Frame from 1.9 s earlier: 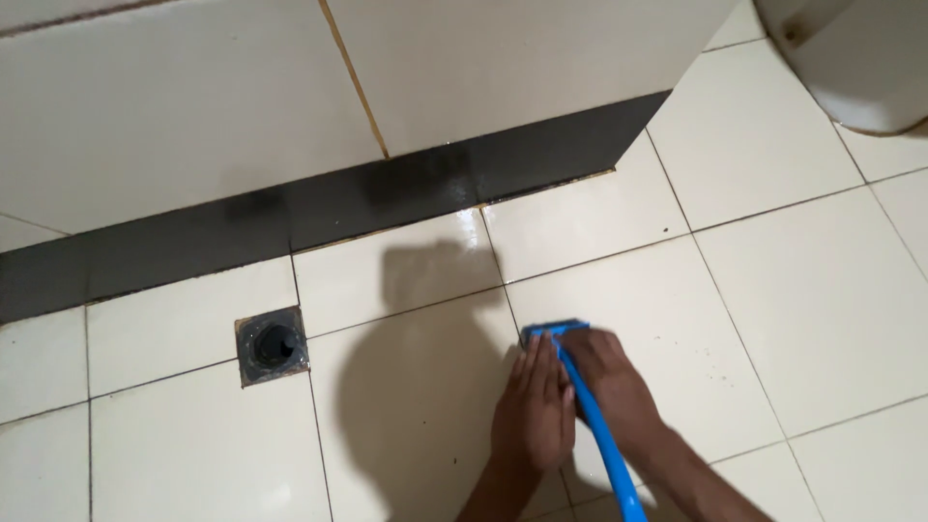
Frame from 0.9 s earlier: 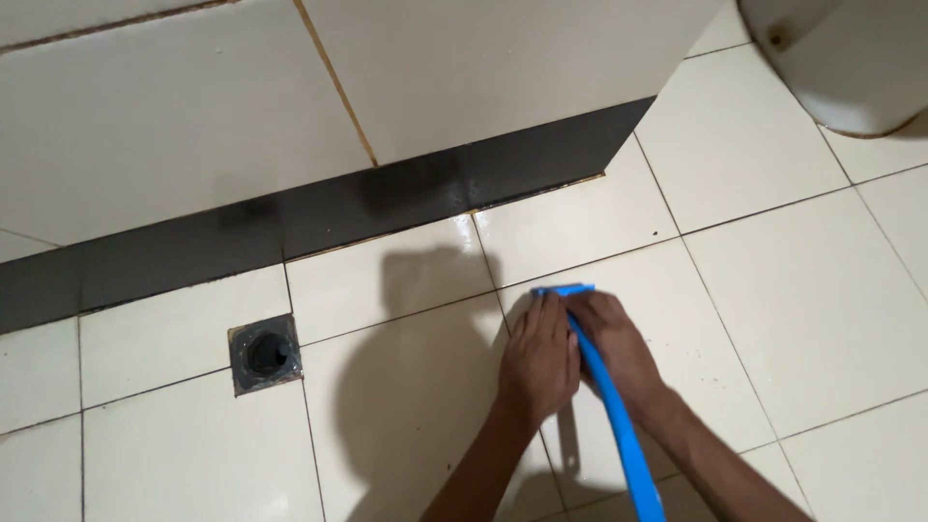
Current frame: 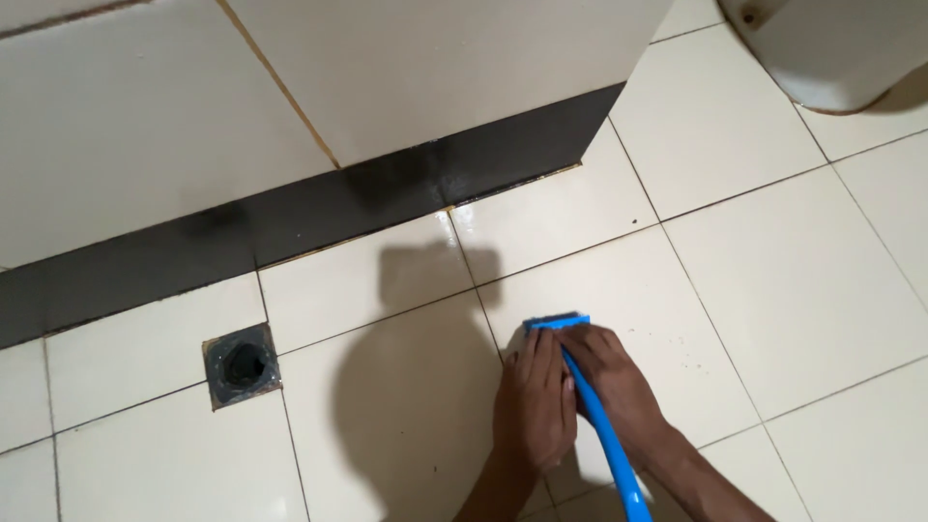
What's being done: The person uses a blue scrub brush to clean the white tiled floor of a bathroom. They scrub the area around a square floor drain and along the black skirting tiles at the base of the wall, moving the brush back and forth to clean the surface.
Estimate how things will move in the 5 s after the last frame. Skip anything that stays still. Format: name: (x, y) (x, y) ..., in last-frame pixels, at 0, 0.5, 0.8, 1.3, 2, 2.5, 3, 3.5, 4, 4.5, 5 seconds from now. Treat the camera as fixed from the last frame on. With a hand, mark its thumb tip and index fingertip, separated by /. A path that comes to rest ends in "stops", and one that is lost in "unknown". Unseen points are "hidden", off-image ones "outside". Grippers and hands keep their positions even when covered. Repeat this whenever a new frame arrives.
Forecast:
blue long-handled scrub brush: (593, 405) (599, 405) (607, 390) (593, 402) (610, 395) (610, 408) (623, 398) (637, 376) (648, 376) (649, 388) (601, 402)
left hand: (568, 378)/(556, 336) (572, 377)/(560, 332) (568, 340)/(556, 301) (565, 373)/(551, 332) (575, 361)/(559, 320) (586, 379)/(570, 334) (594, 358)/(578, 317) (602, 325)/(588, 288) (610, 322)/(594, 283) (616, 346)/(601, 305) (586, 391)/(576, 351)
right hand: (575, 381)/(561, 335) (583, 370)/(567, 328) (574, 343)/(561, 302) (570, 376)/(558, 330) (582, 360)/(566, 315) (587, 382)/(576, 333) (600, 359)/(587, 314) (605, 330)/(599, 286) (615, 330)/(607, 284) (619, 353)/(612, 304) (591, 381)/(579, 340)

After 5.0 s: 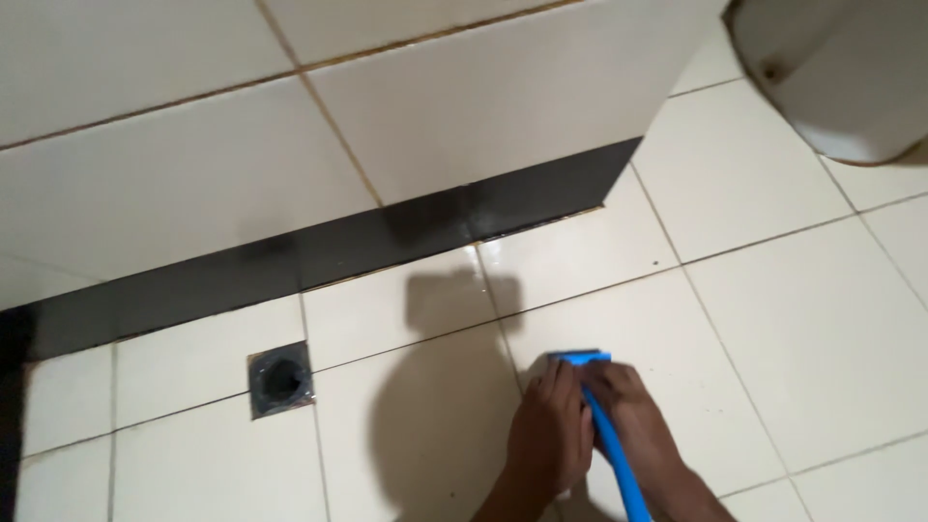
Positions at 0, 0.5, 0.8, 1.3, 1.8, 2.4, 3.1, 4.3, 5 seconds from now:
blue long-handled scrub brush: (605, 431) (520, 418) (424, 474) (395, 480) (390, 462) (463, 499) outside outside outside
left hand: (590, 419)/(581, 379) (494, 383)/(492, 364) (411, 481)/(414, 453) (396, 469)/(388, 427) (365, 435)/(352, 398) (456, 503)/(444, 458) (275, 521)/(278, 486) outside outside
right hand: (596, 410)/(584, 369) (493, 390)/(487, 359) (439, 430)/(426, 414) (397, 458)/(378, 435) (380, 439)/(361, 398) (459, 503)/(451, 451) (290, 518)/(267, 486) outside outside

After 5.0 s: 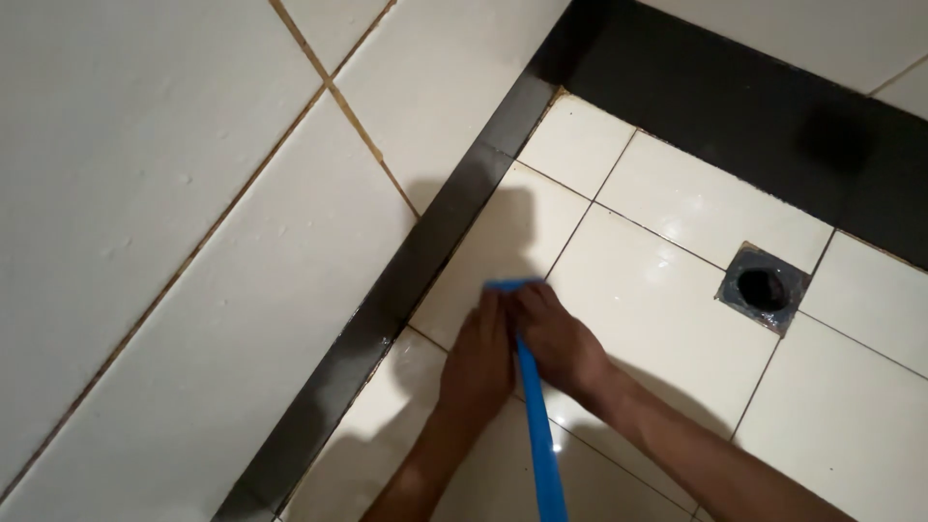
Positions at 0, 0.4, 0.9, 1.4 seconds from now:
blue long-handled scrub brush: (532, 391) (523, 439) (498, 407) (492, 405)
left hand: (506, 344)/(501, 301) (506, 427)/(486, 373) (483, 349)/(460, 312) (475, 337)/(449, 293)
right hand: (525, 338)/(507, 310) (519, 423)/(495, 379) (490, 361)/(474, 332) (481, 337)/(458, 302)

